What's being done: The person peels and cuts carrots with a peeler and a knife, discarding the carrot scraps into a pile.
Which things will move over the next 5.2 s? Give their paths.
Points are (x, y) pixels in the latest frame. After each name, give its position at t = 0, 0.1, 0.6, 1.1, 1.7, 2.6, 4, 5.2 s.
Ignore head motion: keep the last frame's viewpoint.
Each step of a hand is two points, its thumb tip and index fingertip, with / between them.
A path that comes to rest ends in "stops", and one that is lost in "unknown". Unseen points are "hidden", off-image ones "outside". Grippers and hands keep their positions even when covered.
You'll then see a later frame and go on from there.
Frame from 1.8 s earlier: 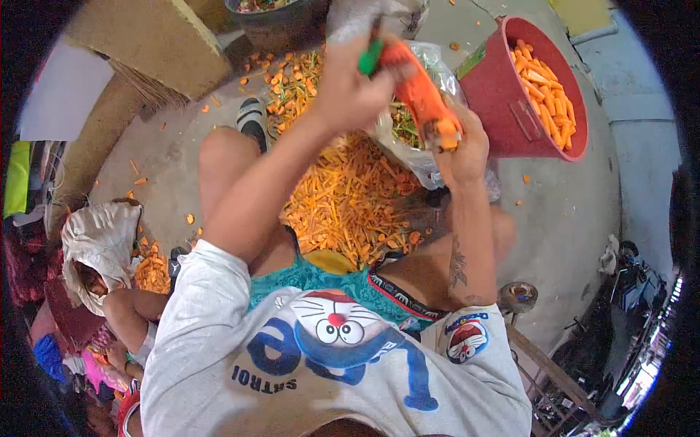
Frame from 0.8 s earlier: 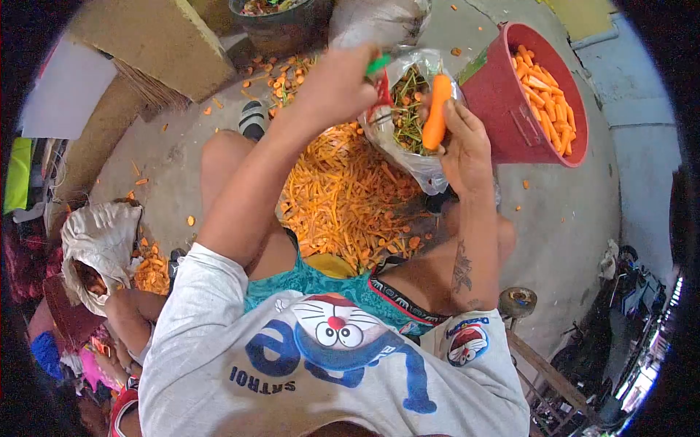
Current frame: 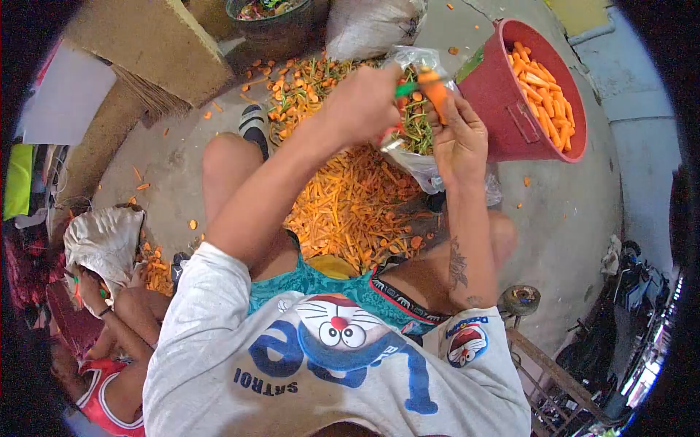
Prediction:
orange plastic peeler: (392, 129) (379, 131) (337, 105) (326, 92) (322, 85) (356, 122) (387, 59) (430, 116)
green-handled knife: (412, 87) (402, 82) (349, 62) (337, 49) (333, 42) (378, 76) (342, 27) (395, 78)
carrot: hidden hidden hidden hidden (449, 90) (399, 111) (439, 126) (448, 140)
left hand: (387, 95)/(383, 83) (383, 96)/(379, 85) (335, 79)/(335, 68) (323, 69)/(325, 53) (320, 60)/(320, 50) (360, 96)/(361, 78) (381, 45)/(376, 43) (420, 95)/(419, 92)
right hand: (446, 104)/(444, 91) (437, 101)/(433, 91) (536, 97)/(524, 85) (398, 152)/(401, 145) (456, 100)/(460, 81) (396, 103)/(391, 98) (457, 113)/(433, 102) (454, 106)/(433, 98)

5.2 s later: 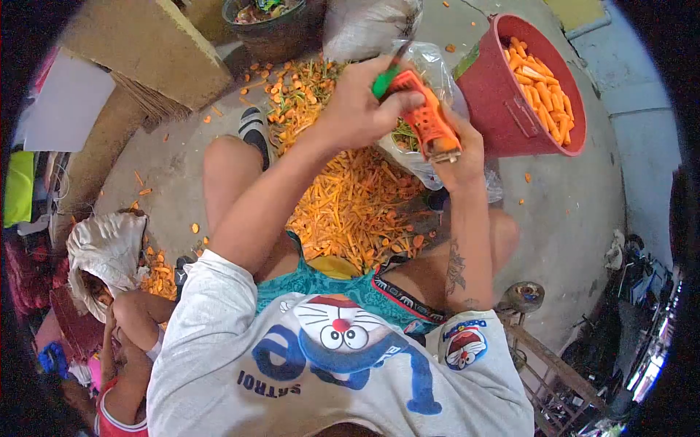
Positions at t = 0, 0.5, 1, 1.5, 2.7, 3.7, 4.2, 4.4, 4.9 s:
orange plastic peeler: (424, 111) (367, 51) (414, 103) (381, 61) (391, 111) (337, 106) hidden hidden hidden
green-handled knife: (388, 75) (315, 25) (373, 74) (329, 32) (394, 82) (347, 55) hidden hidden hidden
carrot: (444, 135) (436, 125) (440, 124) (436, 125) (440, 108) hidden hidden hidden hidden
left hand: (413, 92)/(413, 88) (366, 42)/(360, 38) (393, 69)/(384, 65) (376, 45)/(369, 37) (392, 93)/(380, 82) (334, 71)/(328, 63) (330, 67)/(326, 57) (334, 74)/(330, 63) (349, 104)/(349, 93)
right hand: (449, 101)/(427, 94) (450, 110)/(419, 102) (448, 99)/(423, 95) (454, 112)/(427, 102) (447, 109)/(447, 97) (434, 102)/(432, 92) (425, 112)/(431, 108) (414, 107)/(425, 106) (408, 108)/(409, 95)

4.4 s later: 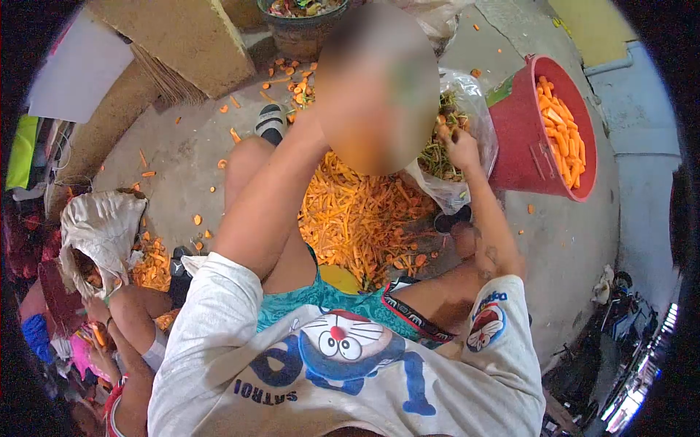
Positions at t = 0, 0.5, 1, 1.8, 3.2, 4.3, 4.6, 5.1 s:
orange plastic peeler: hidden hidden (442, 102) (476, 147) (478, 161) (457, 122) (475, 157) (427, 82)
green-handled knife: hidden hidden hidden (446, 101) (446, 119) (418, 81) (442, 117) (380, 51)
carrot: (445, 133) (466, 141) (503, 157) (486, 168) (484, 180) (478, 174) (483, 180) (481, 174)
left hand: (388, 98)/(384, 84) (395, 130)/(395, 118) (443, 91)/(435, 89) (473, 127)/(471, 121) (477, 143)/(475, 133) (457, 108)/(450, 101) (468, 142)/(461, 129) (422, 74)/(418, 66)
right hand: (443, 134)/(453, 134) (458, 149)/(457, 134) (517, 158)/(503, 141) (498, 155)/(476, 142) (501, 155)/(482, 141) (500, 160)/(480, 147) (506, 158)/(485, 146) (494, 168)/(474, 159)

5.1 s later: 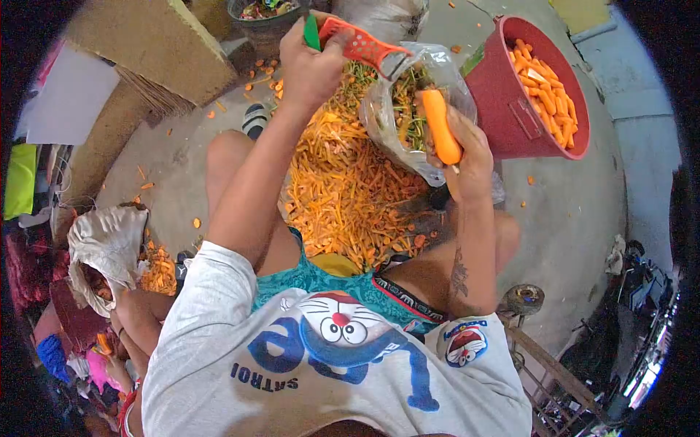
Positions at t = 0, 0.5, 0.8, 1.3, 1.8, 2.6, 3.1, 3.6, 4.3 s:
orange plastic peeler: (364, 46) (357, 148) (395, 124) (365, 133) (337, 111) (395, 58) (401, 47) (437, 102) (433, 100)
green-handled knife: (312, 27) (385, 102) (403, 87) (383, 77) (349, 56) (372, 11) (371, 10) (411, 58) (398, 55)
carrot: (441, 127) (450, 133) (458, 106) (446, 100) hidden hidden hidden hidden hidden
carrot: hidden hidden hidden hidden hidden (450, 86) (439, 127) (455, 131) (454, 134)
left hand: (357, 39)/(352, 33) (369, 116)/(363, 108) (388, 100)/(388, 84) (369, 97)/(358, 95) (335, 72)/(328, 67) (390, 43)/(382, 34) (402, 31)/(397, 27) (433, 83)/(430, 76) (425, 78)/(422, 72)
right hand: (452, 117)/(431, 113) (438, 130)/(441, 122) (463, 111)/(464, 96) (457, 110)/(457, 94) (435, 99)/(433, 93) (468, 78)/(458, 72) (466, 118)/(451, 106) (467, 111)/(455, 101) (469, 111)/(457, 101)

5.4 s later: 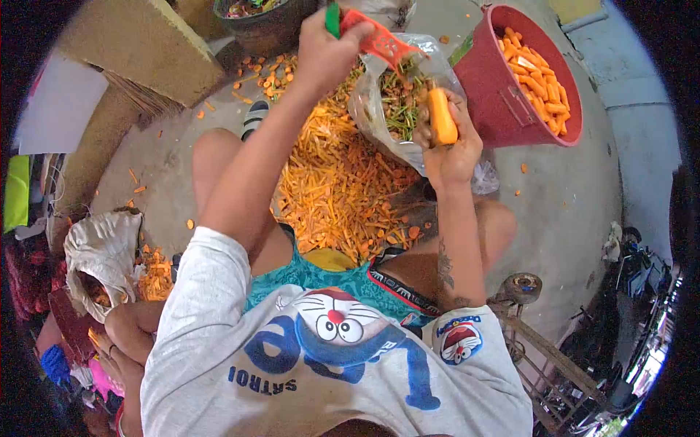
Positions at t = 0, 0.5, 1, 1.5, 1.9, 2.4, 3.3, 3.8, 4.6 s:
orange plastic peeler: (378, 40) (418, 92) (394, 56) (402, 62) (300, 39) (193, 41) (202, 35) (340, 30) (400, 121)
green-handled knife: (332, 15) (378, 50) (346, 26) (357, 28) (220, 55) (181, 52) (148, 46) (292, 1) (417, 84)
carrot: (442, 116) (444, 127) (447, 113) (333, 75) (275, 66) (291, 66) (292, 47) (354, 70) (463, 121)
left hand: (376, 31)/(367, 27) (410, 72)/(405, 61) (390, 43)/(383, 36) (399, 50)/(387, 49) outside (214, 15)/(215, 10) (177, 25)/(176, 25) (336, 12)/(329, 12) (400, 94)/(396, 80)
right hand: (456, 106)/(441, 92) (461, 107)/(446, 96) (463, 108)/(442, 93) (467, 102)/(452, 95) (415, 63)/(406, 64) (306, 74)/(309, 72) (327, 57)/(323, 53) (398, 68)/(386, 67) (465, 109)/(449, 105)

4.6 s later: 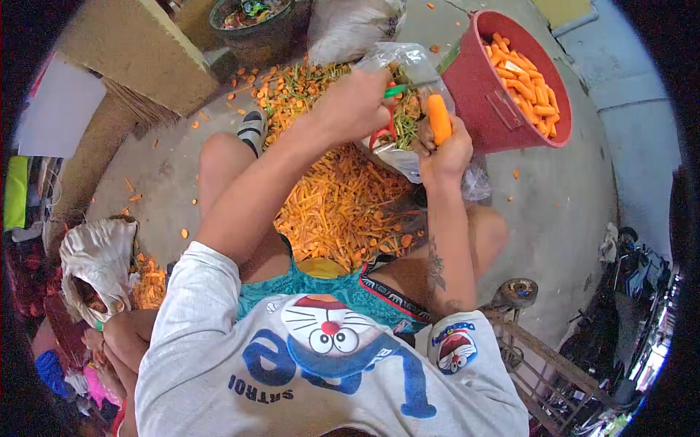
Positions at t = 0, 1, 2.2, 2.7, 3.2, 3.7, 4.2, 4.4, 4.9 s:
orange plastic peeler: (385, 127) (364, 149) (288, 102) (328, 110) (340, 124) (402, 82) (416, 103) (389, 71) (393, 71)
green-handled knife: (400, 90) (404, 108) (322, 51) (357, 63) (366, 81) (362, 41) (382, 58) (348, 39) (350, 35)
carrot: (439, 119) (420, 114) hidden hidden hidden hidden hidden hidden hidden
carrot: hidden hidden hidden (403, 80) (424, 101) (439, 124) (436, 131) (433, 120) (433, 126)
left hand: (384, 100)/(381, 87) (382, 118)/(374, 116) (295, 69)/(293, 65) (335, 82)/(329, 68) (347, 97)/(342, 90) (398, 65)/(390, 65) (411, 83)/(406, 79) (382, 57)/(374, 54) (395, 65)/(387, 63)
right hand: (448, 112)/(433, 109) (433, 112)/(418, 108) (416, 87)/(428, 95) (404, 75)/(401, 72) (424, 100)/(434, 86) (451, 107)/(439, 99) (449, 105)/(435, 95) (448, 105)/(432, 95) (448, 112)/(433, 96)

